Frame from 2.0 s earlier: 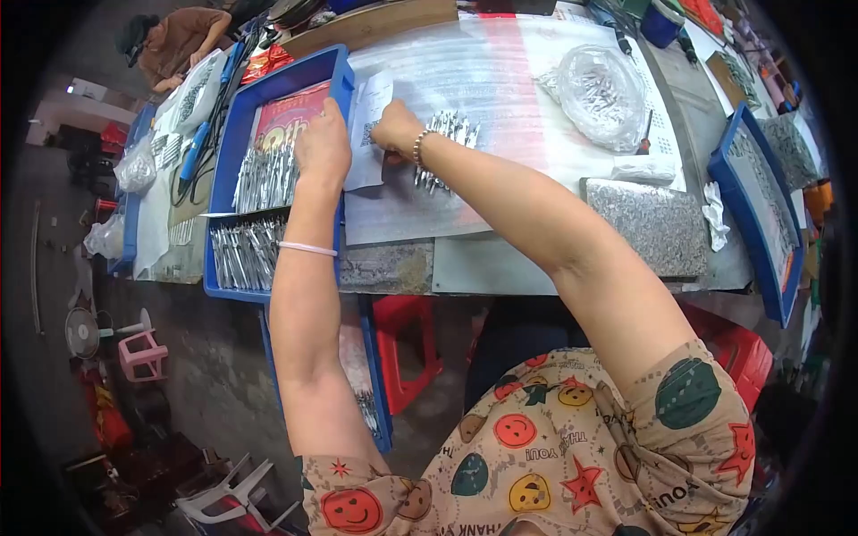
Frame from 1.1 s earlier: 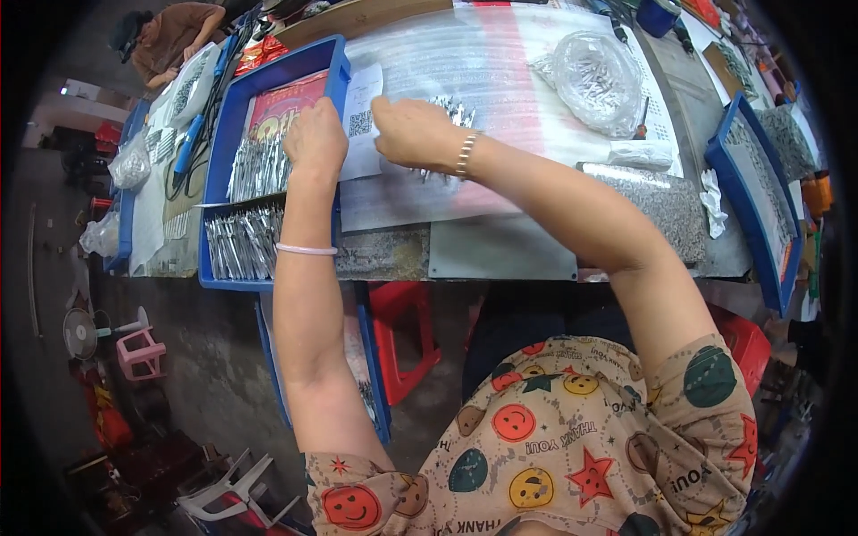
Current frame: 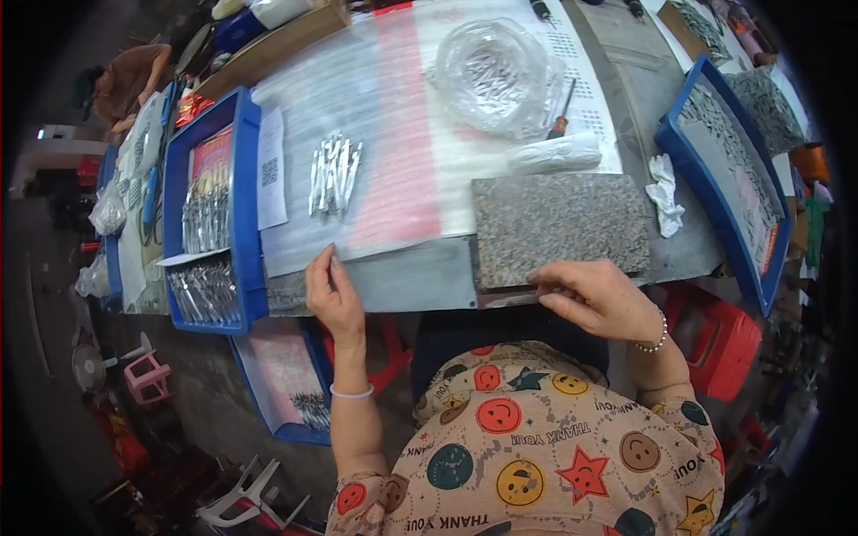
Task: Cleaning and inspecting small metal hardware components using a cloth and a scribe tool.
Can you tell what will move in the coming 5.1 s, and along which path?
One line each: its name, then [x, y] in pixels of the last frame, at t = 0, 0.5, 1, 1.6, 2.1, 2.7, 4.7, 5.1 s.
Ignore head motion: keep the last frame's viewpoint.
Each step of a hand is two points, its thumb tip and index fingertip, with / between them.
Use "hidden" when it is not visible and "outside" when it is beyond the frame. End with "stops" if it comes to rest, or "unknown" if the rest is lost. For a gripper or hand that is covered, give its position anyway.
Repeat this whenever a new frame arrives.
stained folded white tissue: [554, 154] [554, 154] [554, 154] [567, 207] [548, 232] [537, 240] [527, 240] [526, 239]
metal scribe tool with brown handle: [563, 114] [563, 114] [567, 109] [618, 128] [630, 197] [604, 229] [587, 220] [590, 218]
left hand: [334, 262]/[332, 247] [336, 260]/[332, 249] [500, 193]/[497, 152] [534, 228]/[542, 216] [507, 289]/[521, 261] [493, 286]/[501, 261] [485, 282]/[495, 266] [486, 282]/[496, 266]
right hand: [550, 302]/[539, 278] [613, 174]/[607, 159] [564, 108]/[561, 111] [602, 88]/[612, 99] [609, 209]/[600, 182] [584, 245]/[583, 226] [568, 240]/[569, 220] [565, 233]/[566, 218]

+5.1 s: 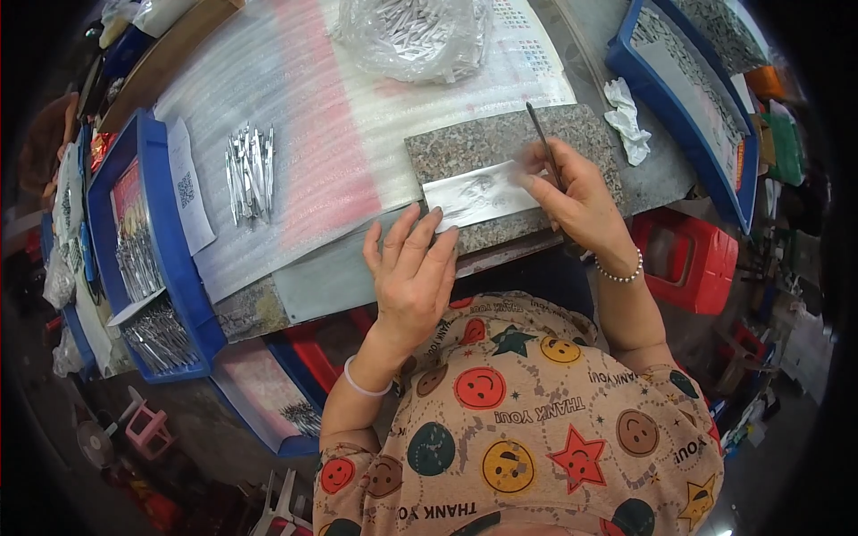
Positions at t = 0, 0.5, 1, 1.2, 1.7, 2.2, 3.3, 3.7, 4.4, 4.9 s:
stained folded white tissue: [481, 194] [471, 195] [474, 192] [484, 188] [491, 189] [485, 195] [448, 207] [448, 215] [411, 264] [416, 263]
metal scribe tool with brown handle: [551, 158] [506, 151] [526, 147] [578, 152] [601, 171] [587, 143] [496, 200] [489, 209] [473, 228] [460, 233]
left hand: [445, 252]/[452, 232] [444, 255]/[450, 233] [451, 258]/[451, 237] [449, 258]/[452, 235] [455, 224]/[460, 208] [462, 242]/[454, 208] [444, 235]/[411, 195] [438, 203]/[406, 171] [366, 255]/[370, 203] [384, 243]/[380, 240]
right hand: [525, 180]/[522, 163] [484, 181]/[481, 160] [499, 152]/[490, 140] [551, 141]/[536, 129] [573, 176]/[563, 160] [561, 151]/[555, 135] [472, 223]/[469, 209] [470, 227]/[462, 214] [450, 242]/[439, 236] [429, 269]/[429, 256]

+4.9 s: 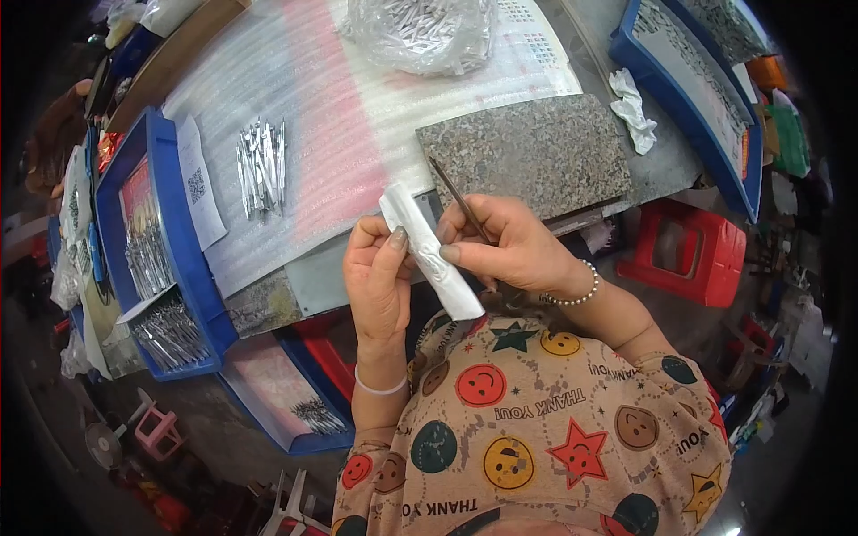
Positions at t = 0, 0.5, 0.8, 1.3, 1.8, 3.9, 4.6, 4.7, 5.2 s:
stained folded white tissue: [430, 252] [446, 249] [480, 260] [522, 224] [532, 192] hidden hidden hidden hidden
metal scribe tool with brown handle: [473, 221] [498, 204] [513, 194] [562, 179] [586, 188] [534, 310] [549, 322] [548, 310] [543, 251]
left hand: [397, 233]/[394, 230] [420, 236]/[412, 228] [443, 251]/[456, 246] [509, 231]/[494, 172] [525, 195]/[521, 163] [555, 277]/[551, 234] [569, 261]/[571, 228] [575, 260]/[579, 226] [567, 286]/[589, 241]
right hand: [443, 257]/[443, 244] [454, 251]/[433, 210] [491, 222]/[476, 213] [525, 212]/[519, 180] [553, 196]/[547, 177] [568, 194]/[567, 190] [577, 243]/[576, 245] [588, 272]/[585, 267] [536, 269]/[522, 221]

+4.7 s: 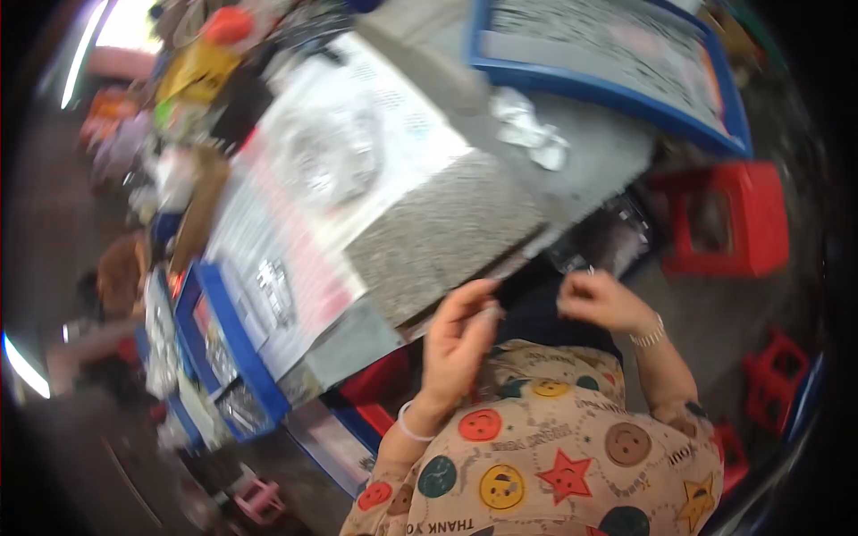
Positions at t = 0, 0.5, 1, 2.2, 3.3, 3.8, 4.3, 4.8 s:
metal scribe tool with brown handle: [467, 365] [458, 314] [448, 268] [454, 271] [434, 213] [441, 236] [427, 240] [451, 260]
clean white tissue: hidden hidden [162, 179] [126, 176] [369, 283] [365, 296] [367, 290] [390, 261]
left hand: [491, 313]/[490, 281] [466, 344]/[456, 305] [180, 185]/[152, 181] [97, 197]/[98, 190] [329, 310]/[345, 267] [355, 324]/[308, 274] [346, 313]/[329, 287] [377, 312]/[372, 302]
right hand: [561, 307]/[560, 302] [454, 331]/[433, 295] [436, 289]/[433, 285] [435, 291]/[436, 289] [407, 259]/[405, 237] [410, 291]/[404, 212] [415, 270]/[402, 257] [448, 259]/[432, 255]

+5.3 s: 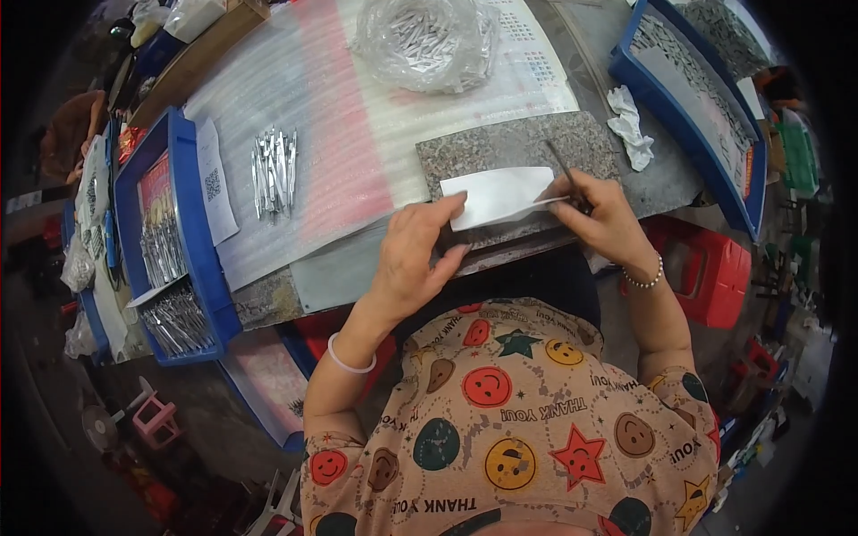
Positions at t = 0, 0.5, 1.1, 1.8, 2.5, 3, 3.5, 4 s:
metal scribe tool with brown handle: [574, 190] [575, 191] [575, 169] [566, 151] [549, 147] [581, 169] [543, 200] [547, 204]
clean white tissue: [500, 196] [507, 199] [503, 196] [492, 193] [485, 191] stops
left hand: [456, 244]/[461, 203] [451, 227]/[460, 195] [462, 241]/[464, 225] [449, 224]/[440, 222] [442, 221]/[431, 225] [439, 219]/[416, 176] [451, 233]/[456, 200] [458, 246]/[460, 204]
right hand: [558, 211]/[553, 200] [557, 221]/[552, 194] [550, 195]/[556, 186] [545, 172]/[557, 168] [535, 167]/[555, 165] [552, 179]/[559, 148] [549, 209]/[535, 177] [553, 217]/[538, 181]

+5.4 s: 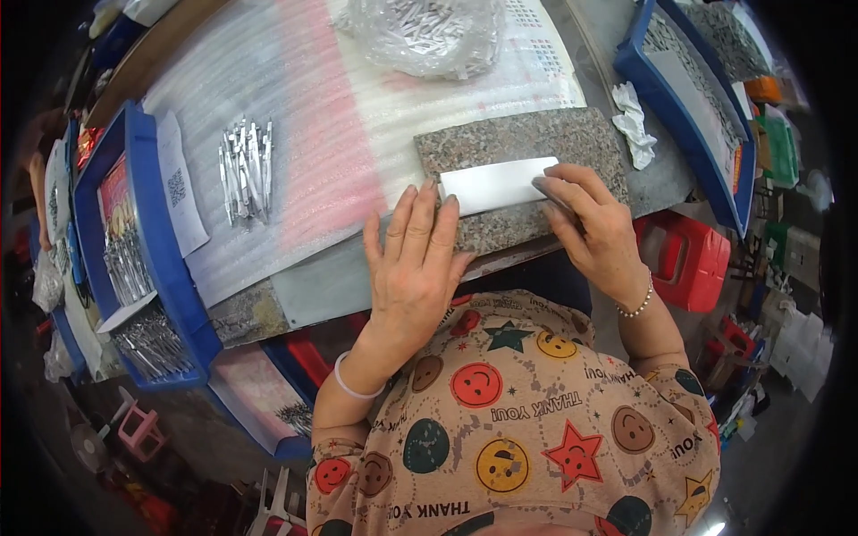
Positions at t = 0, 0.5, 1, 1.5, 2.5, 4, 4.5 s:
metal scribe tool with brown handle: [566, 209] [541, 211] [508, 258] [548, 231] [627, 208] [479, 296] [463, 303]
left hand: [460, 256]/[450, 202] [473, 265]/[472, 212] [464, 270]/[464, 216] [461, 268]/[464, 214] [427, 284]/[412, 231] [255, 205]/[243, 189] [235, 232]/[218, 222]
right hand: [552, 213]/[545, 184] [534, 218]/[522, 189] [526, 254]/[510, 225] [555, 241]/[547, 208] [585, 213]/[575, 199] [460, 333]/[461, 322] [451, 342]/[447, 326]

